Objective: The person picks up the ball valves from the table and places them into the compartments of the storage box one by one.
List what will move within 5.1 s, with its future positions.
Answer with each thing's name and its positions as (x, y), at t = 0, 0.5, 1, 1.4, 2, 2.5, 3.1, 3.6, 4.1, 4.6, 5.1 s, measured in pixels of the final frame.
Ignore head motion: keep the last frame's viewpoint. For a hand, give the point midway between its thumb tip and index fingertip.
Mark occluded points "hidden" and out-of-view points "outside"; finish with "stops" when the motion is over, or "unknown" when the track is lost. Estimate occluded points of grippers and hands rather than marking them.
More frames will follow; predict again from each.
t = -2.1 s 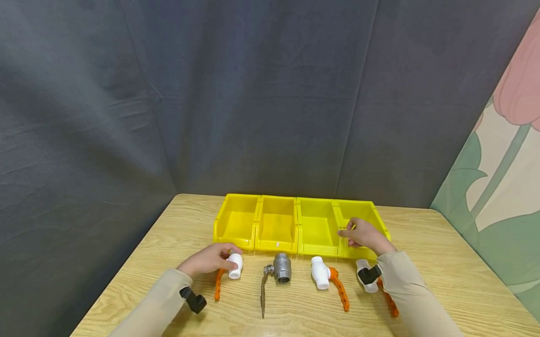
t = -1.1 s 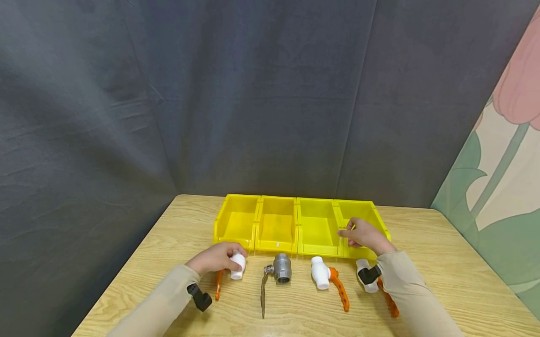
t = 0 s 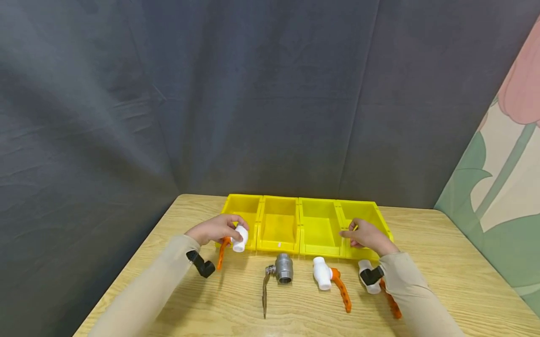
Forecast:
small white ball valve with orange handle: (238, 239) (243, 209) (247, 202) (247, 205) (248, 211) (248, 216) (248, 219) stops
left hand: (251, 236) (255, 204) (258, 197) (258, 199) (259, 206) (261, 210) (260, 213) stops

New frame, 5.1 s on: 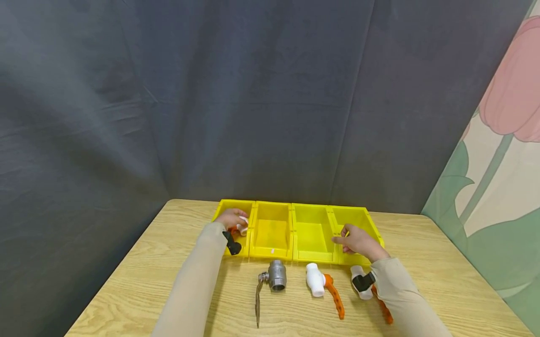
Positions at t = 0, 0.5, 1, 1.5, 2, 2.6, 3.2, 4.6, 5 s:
left hand: (253, 222) (253, 222) (253, 222) (252, 222) (250, 222) (249, 221) (249, 216) (275, 234) (278, 257)

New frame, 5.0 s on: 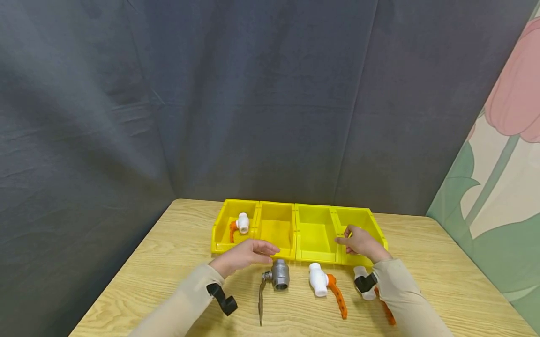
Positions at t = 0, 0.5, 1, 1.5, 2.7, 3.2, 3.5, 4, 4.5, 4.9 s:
left hand: (282, 256) (288, 270) (290, 272) (292, 275) (292, 278) (293, 277) (292, 278) (292, 276) stops

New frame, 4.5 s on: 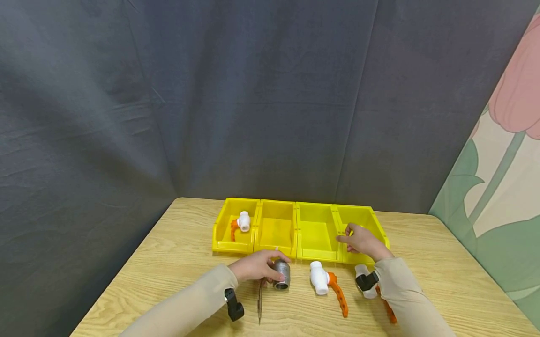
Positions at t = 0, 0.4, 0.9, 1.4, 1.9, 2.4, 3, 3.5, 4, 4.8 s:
steel ball valve with long lever: (280, 275) (280, 275) (280, 275) (282, 272) (287, 237) (286, 215) (283, 211) stops
left hand: (293, 271) (293, 272) (292, 271) (293, 267) (298, 234) (297, 209) (292, 205) stops

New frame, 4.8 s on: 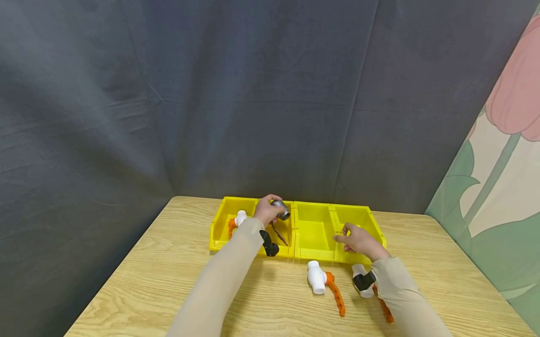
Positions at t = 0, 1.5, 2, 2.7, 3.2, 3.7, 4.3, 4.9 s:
steel ball valve with long lever: (281, 211) (280, 217) (280, 219) (280, 220) stops
left hand: (289, 205) (286, 211) (287, 211) (286, 212) stops

